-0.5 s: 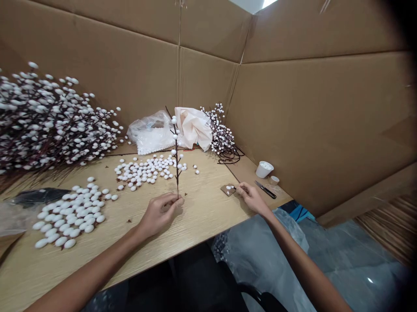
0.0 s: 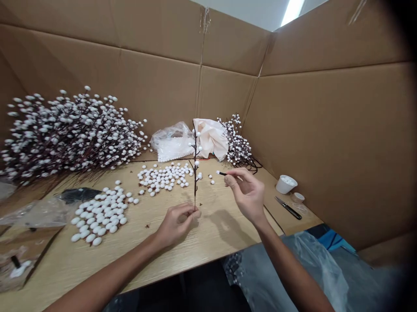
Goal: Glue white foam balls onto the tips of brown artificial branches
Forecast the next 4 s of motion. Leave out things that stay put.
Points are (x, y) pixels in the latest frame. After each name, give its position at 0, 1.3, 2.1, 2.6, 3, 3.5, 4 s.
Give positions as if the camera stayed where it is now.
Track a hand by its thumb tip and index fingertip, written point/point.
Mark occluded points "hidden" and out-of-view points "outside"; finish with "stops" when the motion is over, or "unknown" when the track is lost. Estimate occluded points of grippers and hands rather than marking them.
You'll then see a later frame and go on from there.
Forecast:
brown artificial branch with white foam balls: (195, 166) (197, 164) (196, 161) (199, 163) (197, 166) (195, 164) (187, 141)
small black glue applicator stick: (223, 173) (210, 172) (233, 184) (252, 206) (253, 207) (254, 211) (254, 211)
left hand: (198, 213)/(199, 216) (196, 215)/(200, 218) (198, 214)/(200, 218) (201, 216)/(202, 217) (203, 216)/(202, 221) (197, 216)/(195, 225) (192, 151)/(190, 148)
right hand: (228, 178)/(226, 176) (218, 175)/(217, 172) (237, 186)/(237, 183) (256, 205)/(253, 207) (248, 206)/(245, 203) (195, 204)/(194, 213) (177, 192)/(178, 200)

